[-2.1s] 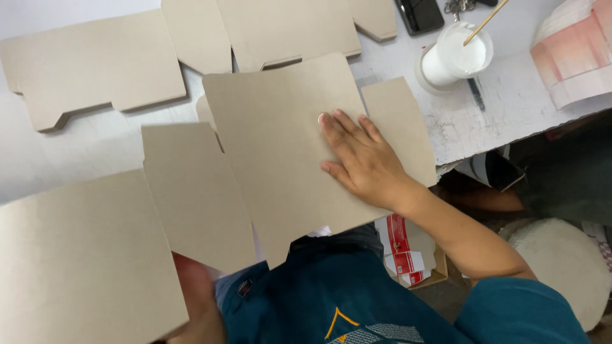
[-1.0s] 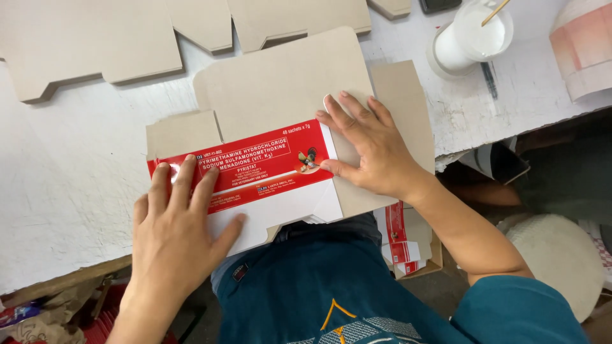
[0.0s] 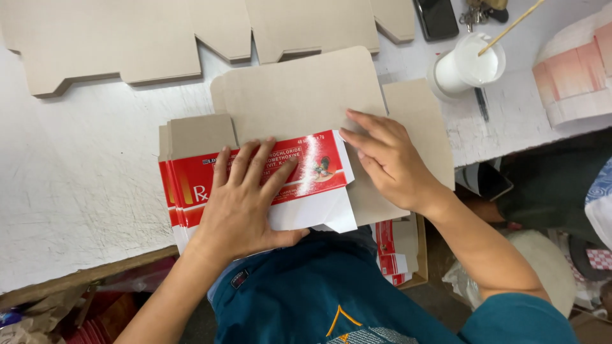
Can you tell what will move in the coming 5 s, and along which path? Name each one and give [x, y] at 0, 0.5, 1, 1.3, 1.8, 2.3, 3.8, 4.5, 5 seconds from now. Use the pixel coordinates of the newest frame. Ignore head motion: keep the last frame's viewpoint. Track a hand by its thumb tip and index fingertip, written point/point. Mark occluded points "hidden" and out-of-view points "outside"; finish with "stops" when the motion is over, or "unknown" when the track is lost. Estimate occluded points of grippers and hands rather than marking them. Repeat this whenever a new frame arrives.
red and white printed carton blank: [292, 158] [294, 158] [290, 153] [288, 158] [282, 160] [287, 159] [174, 147] hidden hidden
red and white printed carton blank: [234, 27] [234, 27] [234, 27] [234, 27] [234, 27] [234, 27] [272, 168] [266, 165] [295, 165]
left hand: [308, 233]/[287, 159] [311, 234]/[289, 160] [302, 239]/[289, 161] [282, 206]/[259, 150] [253, 220]/[215, 171] [264, 207]/[226, 157] [353, 208]/[349, 178] [250, 259]/[237, 239] [247, 225]/[226, 185]
right hand: [361, 153]/[341, 132] [380, 198]/[354, 181] [400, 173]/[398, 133] [358, 165]/[368, 120] [355, 167]/[367, 120] [355, 164]/[367, 119] [363, 174]/[354, 136] [349, 146]/[355, 100] [338, 158]/[367, 95]

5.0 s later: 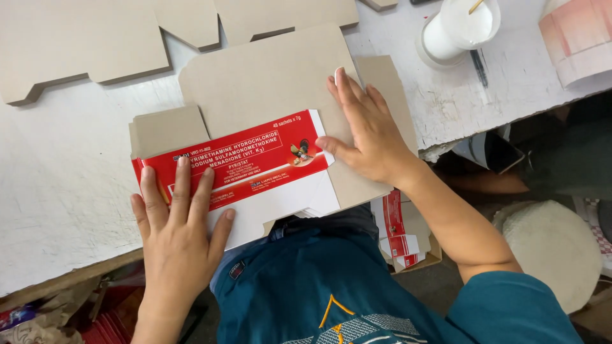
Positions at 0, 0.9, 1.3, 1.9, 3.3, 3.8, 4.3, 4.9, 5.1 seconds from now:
red and white printed carton blank: [273, 148] [280, 142] [280, 135] [284, 137] [277, 138] [277, 139] [268, 146] [265, 144] [259, 148]
left hand: [231, 212]/[207, 174] [296, 217]/[274, 131] [300, 221]/[267, 127] [302, 215]/[279, 132] [297, 217]/[279, 141] [297, 218]/[279, 140] [292, 218]/[277, 142] [326, 210]/[299, 137] [340, 172]/[324, 124]
right hand: [320, 137]/[342, 67] [319, 140]/[342, 67] [459, 54]/[492, 3] [439, 50]/[462, 30] [342, 117]/[320, 107] [431, 113]/[415, 82] [339, 133]/[340, 85] [334, 135]/[342, 82] [340, 131]/[341, 79]

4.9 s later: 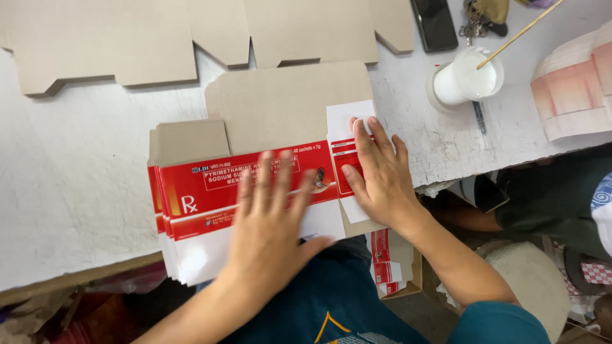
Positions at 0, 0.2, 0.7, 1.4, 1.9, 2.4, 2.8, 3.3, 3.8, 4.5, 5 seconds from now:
red and white printed carton blank: [277, 170] [271, 174] [278, 177] [154, 156] hidden hidden hidden hidden hidden hidden hidden
red and white printed carton blank: [234, 33] [234, 33] [238, 22] [257, 177] [257, 175] [270, 179] [279, 169] [283, 165] [284, 168] [287, 166] [279, 170]
left hand: [333, 242]/[316, 169] [349, 206]/[339, 160] [348, 206]/[338, 162] [340, 213]/[338, 181] [328, 211]/[326, 188] [233, 245]/[209, 196] [234, 229]/[207, 188] [299, 248]/[290, 161] [302, 246]/[285, 165] [307, 247]/[285, 166] [302, 249]/[287, 169]
right hand: [345, 170]/[359, 123] [351, 167]/[359, 120] [303, 67]/outside [349, 184]/[340, 147] [337, 173]/[341, 127] [338, 174]/[344, 125] [328, 190]/[352, 121] [337, 176]/[348, 116] [353, 167]/[334, 148] [381, 216]/[355, 198] [365, 175]/[365, 128]

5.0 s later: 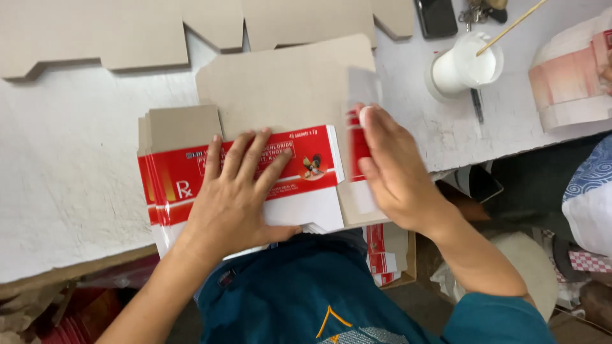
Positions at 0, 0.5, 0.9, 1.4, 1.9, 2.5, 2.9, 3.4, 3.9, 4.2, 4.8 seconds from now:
red and white printed carton blank: [277, 153] [273, 151] [271, 150] [274, 158] [273, 160] [150, 131] hidden hidden hidden hidden hidden
red and white printed carton blank: [229, 24] [229, 24] [229, 24] [229, 24] outside [262, 152] [269, 153] [261, 152] [291, 152] [290, 150] [294, 148]
left hand: [298, 233]/[286, 151] [301, 238]/[285, 151] [343, 224]/[321, 151] [346, 194]/[335, 144] [343, 196]/[333, 148] [330, 204]/[329, 175] [336, 193]/[338, 165] [246, 262]/[222, 210] [212, 216]/[187, 172] [214, 217]/[190, 169] [296, 232]/[281, 144]
right hand: [366, 159]/[369, 110] [345, 159]/[361, 111] [344, 159]/[361, 111] [326, 28]/outside [315, 45]/outside [336, 195]/[328, 155] [335, 162]/[341, 116] [330, 160]/[343, 111] [333, 170]/[364, 103] [332, 170]/[360, 103] [447, 90]/[473, 51]

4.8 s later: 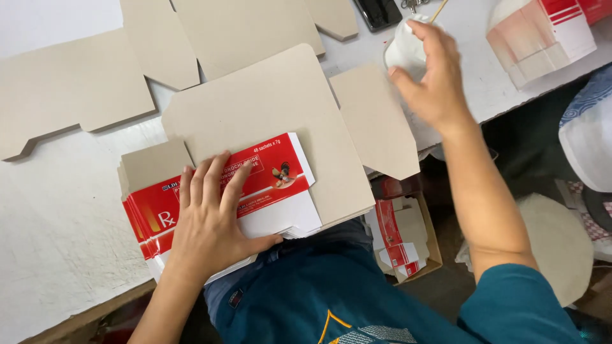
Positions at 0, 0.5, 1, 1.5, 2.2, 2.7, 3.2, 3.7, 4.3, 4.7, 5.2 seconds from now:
red and white printed carton blank: [258, 164] [263, 161] [255, 163] [239, 170] [243, 168] [228, 174] [231, 167] [241, 169] [229, 176] [233, 178] [232, 187]
red and white printed carton blank: [186, 43] [186, 43] [186, 43] [186, 43] [186, 43] [186, 43] [186, 43] [186, 43] [186, 43] [179, 37] [150, 98]
left hand: [280, 242]/[243, 164] [286, 239]/[245, 162] [282, 236]/[257, 169] [284, 240]/[260, 173] [282, 238]/[257, 173] [280, 240]/[256, 173] [283, 242]/[258, 174] [202, 231]/[152, 195] [321, 191]/[301, 148] [321, 194]/[302, 150] [319, 190]/[298, 152]
right hand: [393, 71]/[405, 28] [404, 73]/[425, 48] [426, 80]/[409, 63] [316, 149]/[301, 143] [390, 145]/[360, 127] [318, 156]/[321, 107] [315, 162]/[323, 111] [317, 164]/[323, 113] [315, 154]/[313, 103] [260, 64]/outside [317, 102]/[249, 69]

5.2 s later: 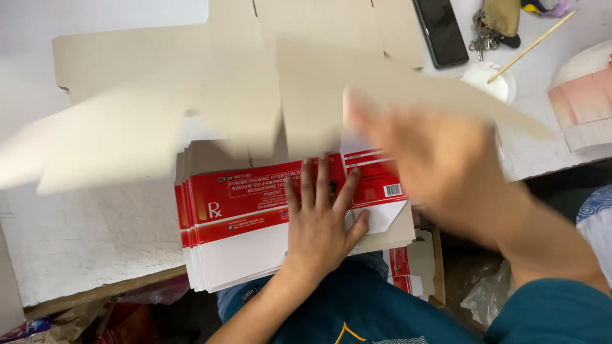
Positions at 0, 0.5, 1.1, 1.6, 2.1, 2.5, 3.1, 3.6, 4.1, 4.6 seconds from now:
red and white printed carton blank: [295, 196] [190, 168] hidden hidden hidden hidden hidden hidden hidden hidden
red and white printed carton blank: [263, 105] [287, 188] [290, 187] [311, 180] [311, 178] [310, 181] [308, 180] [315, 176] [310, 176] [301, 177]
left hand: [364, 214]/[351, 173] [353, 215]/[352, 190] [282, 254]/[250, 189] [261, 238]/[239, 196] [321, 256]/[316, 169] [325, 254]/[313, 176] [326, 257]/[313, 177] [328, 256]/[317, 178] [323, 256]/[315, 178] [328, 259]/[314, 179]
right hand: [403, 137]/[359, 98] [357, 187]/[360, 143] [355, 187]/[371, 136] [350, 200]/[375, 135] [351, 195]/[371, 131] [375, 167]/[355, 152] [380, 171]/[358, 160] [403, 222]/[373, 216] [403, 190]/[412, 143] [371, 187]/[389, 141]

